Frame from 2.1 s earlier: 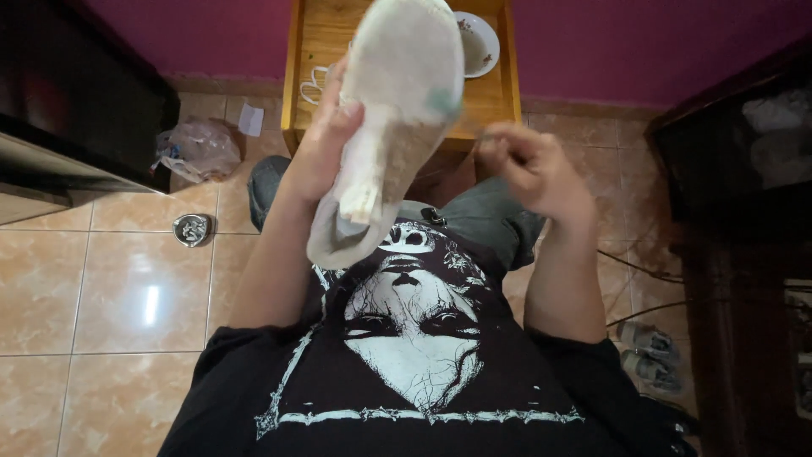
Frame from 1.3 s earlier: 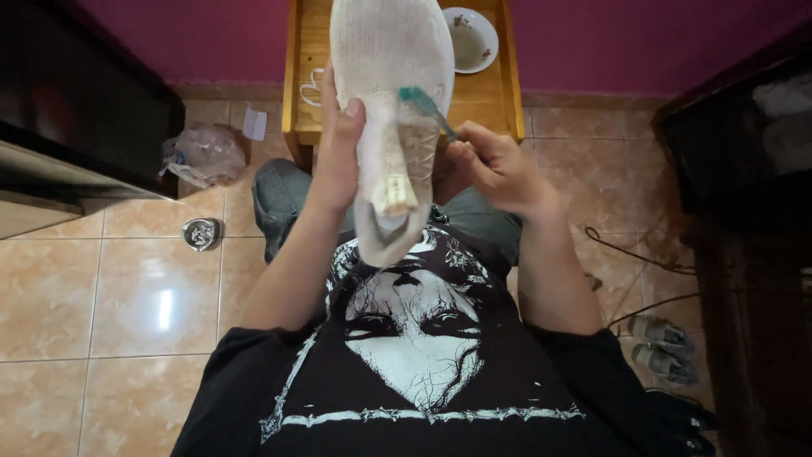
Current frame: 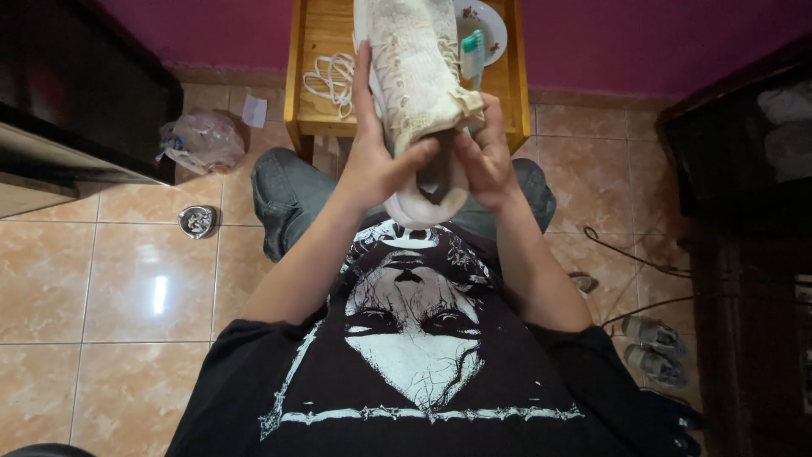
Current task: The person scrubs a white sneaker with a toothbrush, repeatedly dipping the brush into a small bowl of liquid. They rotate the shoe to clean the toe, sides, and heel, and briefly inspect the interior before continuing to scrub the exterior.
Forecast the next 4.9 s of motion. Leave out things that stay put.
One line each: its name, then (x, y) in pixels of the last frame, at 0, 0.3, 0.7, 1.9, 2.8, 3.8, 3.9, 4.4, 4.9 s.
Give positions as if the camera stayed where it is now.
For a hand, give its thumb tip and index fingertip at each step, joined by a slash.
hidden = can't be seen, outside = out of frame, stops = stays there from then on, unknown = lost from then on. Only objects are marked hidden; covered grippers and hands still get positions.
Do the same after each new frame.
left hand: (436, 143)/(361, 45) (427, 131)/(362, 43) (426, 126)/(362, 44) stops

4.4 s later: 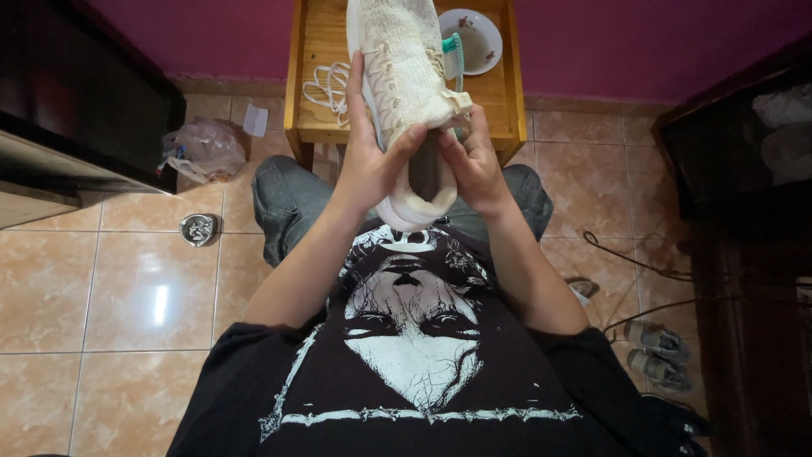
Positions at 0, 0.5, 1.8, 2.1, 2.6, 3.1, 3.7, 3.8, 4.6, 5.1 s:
right hand: (445, 134)/(446, 112) (445, 135)/(446, 110) (445, 134)/(446, 110) (444, 134)/(446, 110) (445, 135)/(445, 109) (445, 133)/(446, 109) (445, 133)/(446, 108) (444, 133)/(445, 110) (445, 133)/(445, 109) (447, 141)/(473, 80)

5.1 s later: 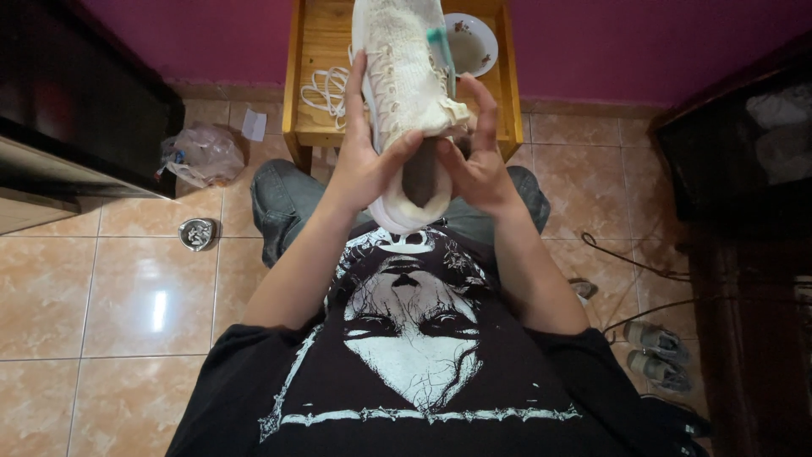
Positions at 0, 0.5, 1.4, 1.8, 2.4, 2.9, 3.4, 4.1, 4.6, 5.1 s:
white sneaker: (406, 104) (381, 90) (392, 101) (399, 102) (420, 112) (408, 103) (402, 101) (407, 99) (396, 96) (395, 97)
green-bristled toothbrush: (450, 76) (438, 93) (449, 91) (456, 83) (461, 76) (452, 76) (447, 79) (456, 70) (440, 67) (439, 70)
left hand: (419, 133)/(360, 52) (400, 116)/(320, 43) (400, 132)/(347, 42) (404, 134)/(354, 44) (433, 153)/(380, 61) (420, 144)/(360, 55) (413, 139)/(351, 54) (423, 136)/(353, 56) (402, 125)/(335, 49) (407, 129)/(338, 53)
right hand: (445, 142)/(470, 81) (454, 129)/(442, 113) (458, 124)/(451, 133) (463, 119)/(458, 133) (461, 127)/(465, 133) (449, 128)/(440, 110) (451, 125)/(451, 117) (452, 124)/(450, 113) (466, 127)/(443, 90) (455, 138)/(421, 111)

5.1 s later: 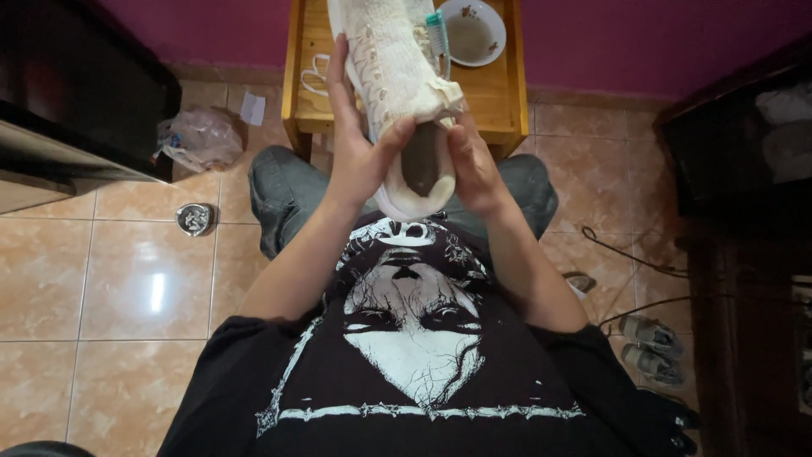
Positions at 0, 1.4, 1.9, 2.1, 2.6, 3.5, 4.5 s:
white sneaker: (398, 86) (398, 85) (398, 85) (398, 86) (400, 87) (401, 89) (400, 109)
green-bristled toothbrush: (445, 58) (445, 57) (445, 56) (444, 57) (446, 60) (458, 68) (502, 76)
left hand: (411, 120)/(340, 38) (413, 118)/(340, 35) (412, 118)/(340, 35) (413, 117)/(340, 37) (413, 117)/(343, 38) (409, 142)/(349, 25) (358, 157)/(363, 38)
right hand: (460, 131)/(425, 101) (454, 126)/(431, 94) (453, 125)/(429, 94) (453, 124)/(430, 91) (453, 126)/(433, 92) (480, 115)/(443, 78) (520, 98)/(509, 116)

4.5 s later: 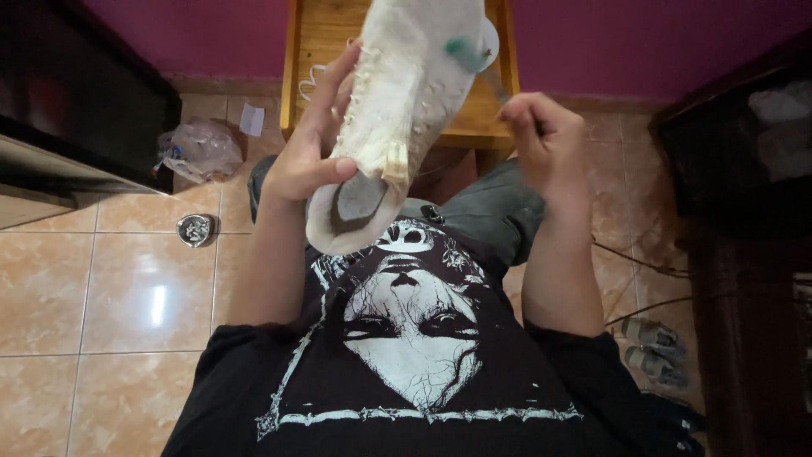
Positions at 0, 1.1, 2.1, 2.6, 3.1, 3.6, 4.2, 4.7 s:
white sneaker: (396, 117) (403, 122) (410, 124) (409, 124) (412, 123) (416, 126) (412, 118) (415, 117)
green-bristled toothbrush: (495, 84) (473, 111) (486, 103) (501, 107) (518, 80) (508, 78) (466, 116) (491, 84)
left hand: (355, 164)/(358, 49) (398, 186)/(379, 66) (400, 195)/(394, 77) (397, 197)/(395, 77) (410, 197)/(404, 77) (403, 200)/(388, 72) (409, 187)/(383, 65) (410, 191)/(383, 62)
right hand: (513, 104)/(503, 122) (489, 130)/(484, 140) (503, 121)/(496, 132) (517, 124)/(505, 129) (531, 100)/(522, 112) (526, 104)/(517, 111) (483, 131)/(482, 133) (503, 105)/(497, 120)

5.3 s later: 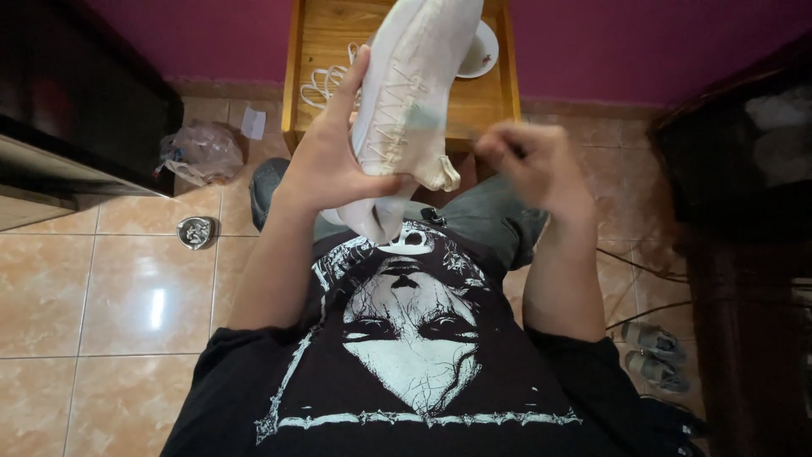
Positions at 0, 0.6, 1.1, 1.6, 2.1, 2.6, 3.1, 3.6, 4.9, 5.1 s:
white sneaker: (403, 109) (400, 107) (403, 114) (406, 121) (412, 125) (413, 122) (410, 121) (407, 116) (405, 111) (405, 108)
green-bristled toothbrush: (464, 133) (455, 148) (455, 166) (467, 133) (515, 73) (511, 74) (496, 85) (472, 116) (462, 112) (489, 92)
left hand: (414, 184)/(362, 50) (404, 173)/(356, 45) (403, 183)/(365, 54) (395, 190)/(374, 61) (405, 199)/(386, 70) (397, 190)/(380, 64) (397, 193)/(377, 64) (403, 189)/(375, 60) (408, 183)/(377, 64) (408, 182)/(376, 56)
right hand: (479, 149)/(477, 153) (480, 157)/(473, 158) (473, 173)/(473, 183) (497, 144)/(485, 146) (525, 96)/(515, 114) (520, 100)/(513, 116) (511, 107)/(504, 121) (486, 134)/(484, 138) (476, 131)/(478, 141) (495, 112)/(491, 123)

